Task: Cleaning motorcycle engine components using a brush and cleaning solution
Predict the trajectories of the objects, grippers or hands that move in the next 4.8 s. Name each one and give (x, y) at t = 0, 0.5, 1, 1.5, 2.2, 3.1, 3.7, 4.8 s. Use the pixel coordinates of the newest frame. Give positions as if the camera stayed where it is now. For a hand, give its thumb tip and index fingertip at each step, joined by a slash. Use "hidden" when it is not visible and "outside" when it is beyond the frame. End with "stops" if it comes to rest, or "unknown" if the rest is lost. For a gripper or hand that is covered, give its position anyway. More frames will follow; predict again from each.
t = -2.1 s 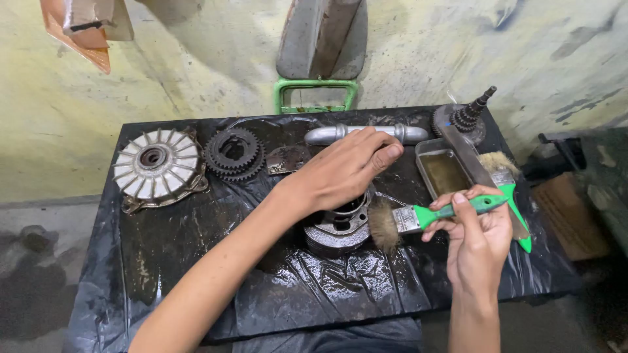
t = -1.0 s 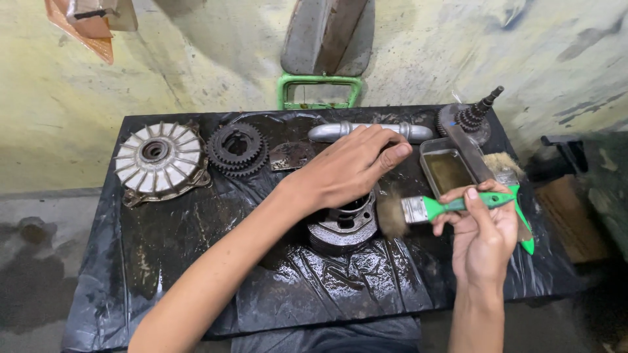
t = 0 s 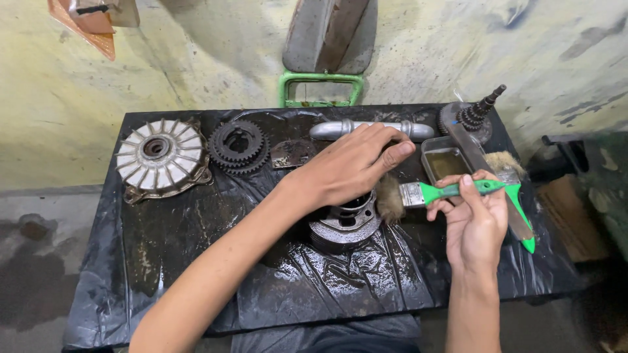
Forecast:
green-handled paintbrush: (440, 193) (435, 194) (435, 201) (434, 205) (439, 194) (436, 204) (447, 197) (446, 228)
left hand: (411, 146)/(410, 145) (411, 144)/(409, 145) (412, 146)/(409, 146) (418, 135)/(408, 136) stops
right hand: (468, 179)/(475, 175) (465, 179)/(466, 175) (464, 183)/(466, 179) (465, 185)/(467, 181) (472, 182)/(473, 177) (468, 186)/(470, 182) (478, 190)/(488, 185) (463, 247)/(476, 250)

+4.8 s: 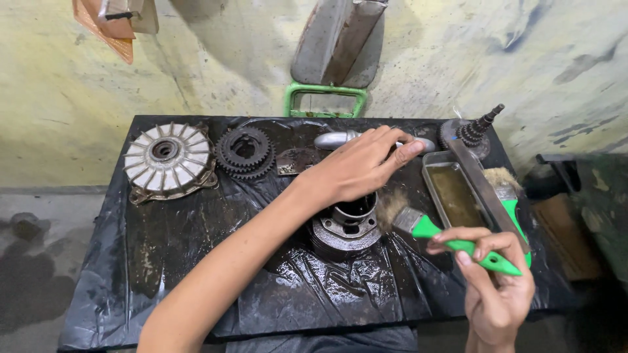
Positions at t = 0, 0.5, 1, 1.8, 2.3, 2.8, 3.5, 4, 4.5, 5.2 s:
green-handled paintbrush: (447, 238) (457, 248) (458, 231) (448, 232) (430, 218) (454, 247) (444, 220) (452, 246) (459, 233) (458, 254)
right hand: (464, 257)/(477, 260) (484, 266)/(496, 267) (484, 248)/(493, 251) (471, 252)/(479, 253) (439, 236)/(451, 242) (486, 267)/(493, 267) (462, 240)/(473, 247) (482, 265)/(490, 268) (486, 251)/(494, 256) (473, 273)/(489, 277)

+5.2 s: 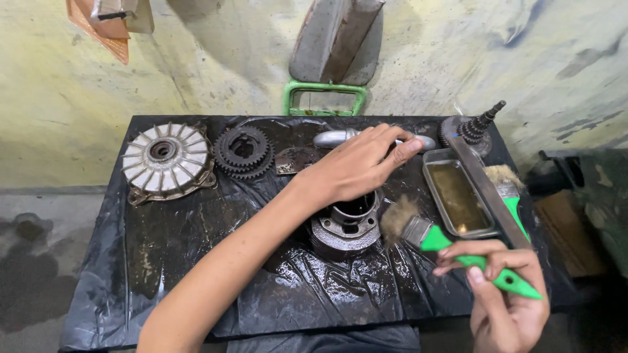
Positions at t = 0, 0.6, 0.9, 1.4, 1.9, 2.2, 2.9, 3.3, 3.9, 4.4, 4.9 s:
green-handled paintbrush: (458, 254) (445, 271) (430, 267) (386, 263) (411, 271) (451, 255) (454, 254) (409, 261) (401, 264) (446, 255) (401, 263)
right hand: (473, 273)/(490, 277) (462, 282)/(481, 288) (457, 277)/(470, 280) (409, 275)/(419, 277) (438, 278)/(450, 277) (473, 265)/(489, 266) (478, 261)/(493, 260) (436, 273)/(446, 269) (425, 276)/(437, 275) (472, 264)/(482, 262) (426, 273)/(432, 269)

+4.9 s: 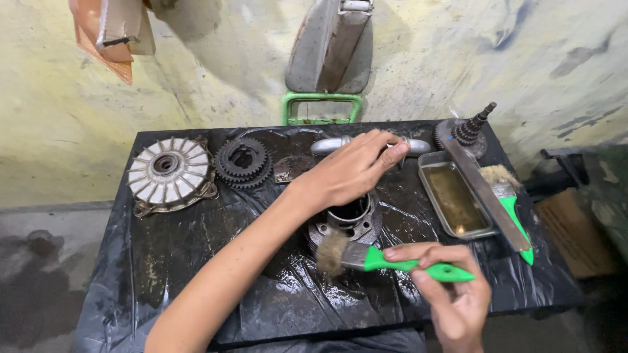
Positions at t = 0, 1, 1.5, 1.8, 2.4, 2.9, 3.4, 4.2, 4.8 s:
green-handled paintbrush: (394, 263) (426, 259) (398, 262) (448, 252) (443, 254) (441, 250) (424, 263) (422, 272) (393, 279)
right hand: (418, 272)/(424, 267) (449, 268)/(457, 261) (422, 270)/(425, 264) (474, 264)/(480, 260) (467, 268)/(475, 264) (461, 260)/(470, 258) (445, 273)/(451, 268) (447, 285)/(452, 284) (418, 293)/(423, 286)

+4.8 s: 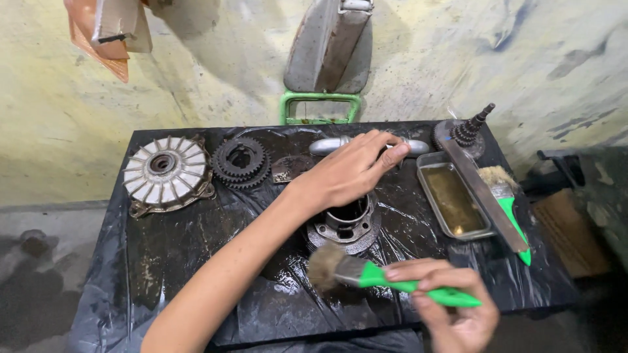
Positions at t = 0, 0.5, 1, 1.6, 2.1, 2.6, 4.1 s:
green-handled paintbrush: (391, 281) (453, 252) (448, 259) (460, 240) (444, 247) (430, 227) (440, 253)
right hand: (417, 295)/(422, 288) (477, 263)/(483, 262) (473, 273)/(481, 268) (487, 250)/(495, 246) (467, 261)/(465, 257) (442, 246)/(439, 245) (467, 275)/(456, 275)

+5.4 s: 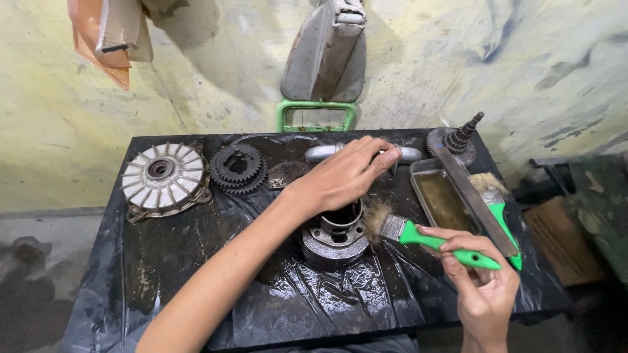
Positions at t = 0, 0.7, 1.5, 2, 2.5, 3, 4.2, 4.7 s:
green-handled paintbrush: (429, 240) (441, 254) (437, 256) (434, 264) (426, 248) (424, 250) (422, 245) (418, 242)
right hand: (444, 253)/(443, 251) (470, 262)/(453, 254) (459, 271)/(444, 259) (459, 278)/(439, 268) (445, 263)/(427, 260) (441, 263)/(425, 261) (432, 259)/(421, 260) (427, 255)/(416, 256)

